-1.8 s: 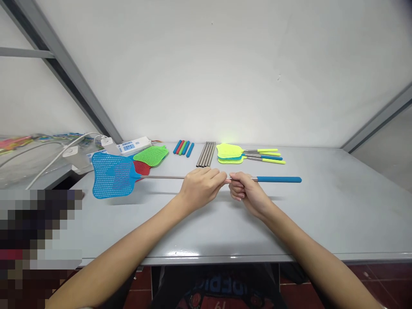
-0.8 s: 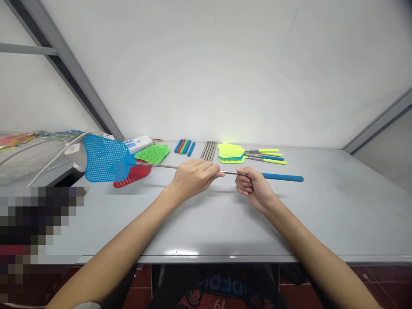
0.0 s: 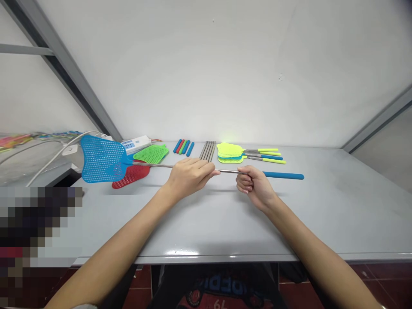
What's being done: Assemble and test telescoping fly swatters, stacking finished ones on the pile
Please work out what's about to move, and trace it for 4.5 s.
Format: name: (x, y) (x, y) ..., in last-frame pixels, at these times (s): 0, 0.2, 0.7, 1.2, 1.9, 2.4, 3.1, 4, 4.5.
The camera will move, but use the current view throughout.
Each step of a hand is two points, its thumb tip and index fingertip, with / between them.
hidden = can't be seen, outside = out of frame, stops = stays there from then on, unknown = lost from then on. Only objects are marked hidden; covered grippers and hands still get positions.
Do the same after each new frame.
blue telescoping fly swatter: (173, 167) (169, 167) (171, 167) (179, 168) (181, 171) (181, 174) (180, 177) (179, 172) (176, 164)
left hand: (216, 173)/(207, 173) (215, 173)/(206, 174) (220, 178)/(207, 176) (219, 176)/(223, 173) (224, 181)/(221, 177) (225, 181)/(218, 180) (222, 181)/(228, 176) (222, 181)/(215, 180) (220, 179)/(209, 177)
right hand: (240, 169)/(253, 179) (237, 170)/(249, 181) (236, 170)/(246, 185) (235, 169)/(244, 185) (231, 172)/(239, 188) (231, 173)/(239, 189) (231, 173)/(239, 189) (230, 177)/(240, 188) (229, 176)/(240, 187)

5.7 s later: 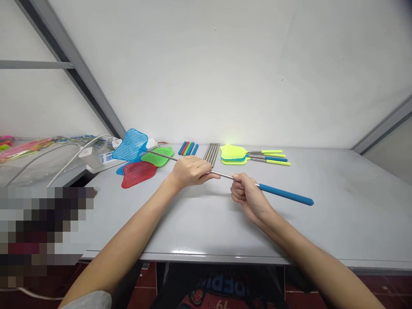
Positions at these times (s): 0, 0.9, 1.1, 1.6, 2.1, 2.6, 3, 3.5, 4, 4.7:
blue telescoping fly swatter: (176, 160) (175, 165) (173, 167) (182, 166) (184, 178) (185, 179) stops
left hand: (217, 177)/(206, 173) (218, 177)/(210, 172) (218, 178)/(215, 171) (214, 173)/(224, 170) (229, 185)/(227, 180) (230, 186)/(222, 185) stops
right hand: (234, 176)/(247, 188) (239, 170)/(249, 188) (244, 165)/(251, 185) (241, 169)/(248, 188) (235, 172)/(242, 191) (231, 177)/(241, 196) stops

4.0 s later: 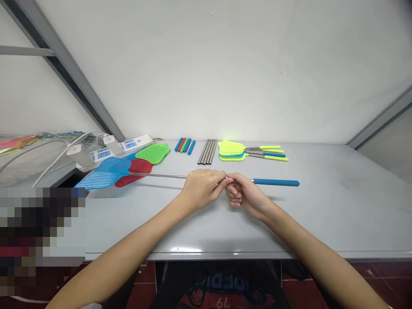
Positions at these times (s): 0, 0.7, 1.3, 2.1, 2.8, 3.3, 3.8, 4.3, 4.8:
blue telescoping fly swatter: (183, 177) (185, 177) (184, 176) (182, 176) (179, 163) (177, 160) (172, 159) (175, 165) (182, 165)
left hand: (229, 181)/(220, 184) (228, 181)/(219, 185) (228, 181)/(219, 184) (227, 179)/(219, 183) (220, 170)/(213, 172) (216, 168)/(209, 169) (210, 165)/(205, 167) (213, 168)/(206, 170) (222, 171)/(221, 168)
right hand: (229, 174)/(238, 193) (229, 175)/(238, 193) (229, 174)/(237, 192) (229, 174)/(239, 189) (233, 170)/(246, 182) (234, 168)/(247, 181) (238, 167)/(251, 179) (241, 166)/(255, 178) (242, 167)/(252, 181)

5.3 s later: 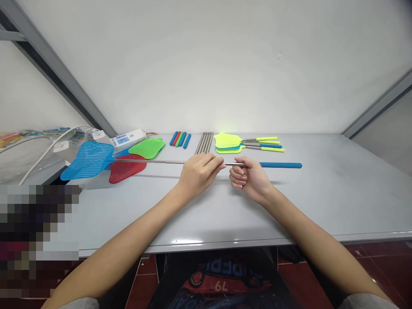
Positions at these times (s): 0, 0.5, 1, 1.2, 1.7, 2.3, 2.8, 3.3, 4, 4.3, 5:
blue telescoping fly swatter: (180, 162) (181, 164) (177, 155) (177, 151) (174, 149) (169, 147) (161, 146) (157, 142) (165, 145) (172, 145) (172, 156)
left hand: (223, 168)/(222, 163) (225, 169)/(227, 163) (224, 170)/(215, 165) (222, 169)/(212, 163) (216, 162)/(207, 160) (209, 160)/(202, 158) (201, 157)/(194, 157) (204, 154)/(195, 154) (214, 150)/(204, 153) (220, 150)/(209, 152) (215, 160)/(206, 161)
right hand: (236, 159)/(246, 174) (234, 161)/(244, 175) (231, 163)/(244, 175) (230, 162)/(243, 174) (230, 160)/(243, 173) (230, 160)/(243, 173) (231, 160)/(245, 172) (237, 155)/(252, 170) (232, 146)/(244, 160) (230, 146)/(240, 158) (228, 154)/(235, 166)

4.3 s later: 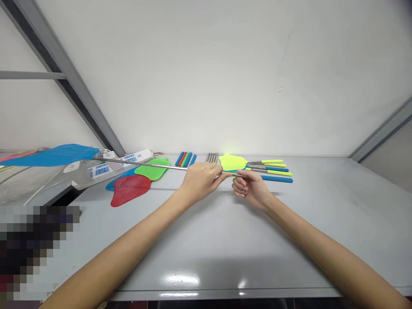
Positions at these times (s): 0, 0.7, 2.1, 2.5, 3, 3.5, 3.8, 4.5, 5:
blue telescoping fly swatter: (181, 168) (180, 179) (170, 176) (167, 174) stops
left hand: (228, 175)/(217, 176) (223, 185)/(214, 185) (220, 182)/(205, 182) (216, 180)/(201, 181) (214, 178)/(197, 180) (214, 177)/(200, 178) (210, 177)/(198, 177) (203, 176)/(185, 177) (202, 175)/(189, 176)
right hand: (238, 171)/(249, 184) (236, 179)/(244, 191) (240, 176)/(257, 189) (242, 175)/(261, 188) (246, 175)/(265, 187) (252, 172)/(272, 185) (255, 170)/(274, 185) (254, 173)/(273, 185) (256, 167)/(274, 186)

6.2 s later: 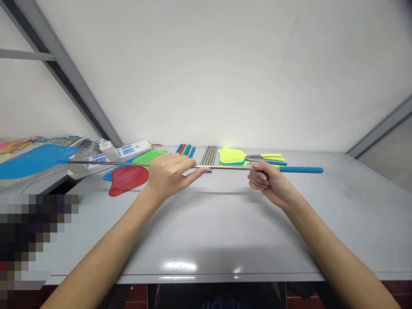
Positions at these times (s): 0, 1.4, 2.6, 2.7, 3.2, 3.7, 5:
blue telescoping fly swatter: (161, 165) (156, 168) (168, 186) (168, 186) (163, 180) (164, 172) (160, 169)
left hand: (203, 169)/(191, 171) (207, 170)/(202, 171) (218, 173)/(228, 189) (219, 175)/(230, 191) (217, 174)/(233, 190) (209, 173)/(223, 186) (199, 168)/(213, 173)
right hand: (253, 164)/(270, 179) (255, 164)/(267, 180) (246, 171)/(255, 192) (245, 172)/(254, 194) (242, 175)/(252, 195) (238, 176)/(252, 191) (243, 172)/(261, 182)

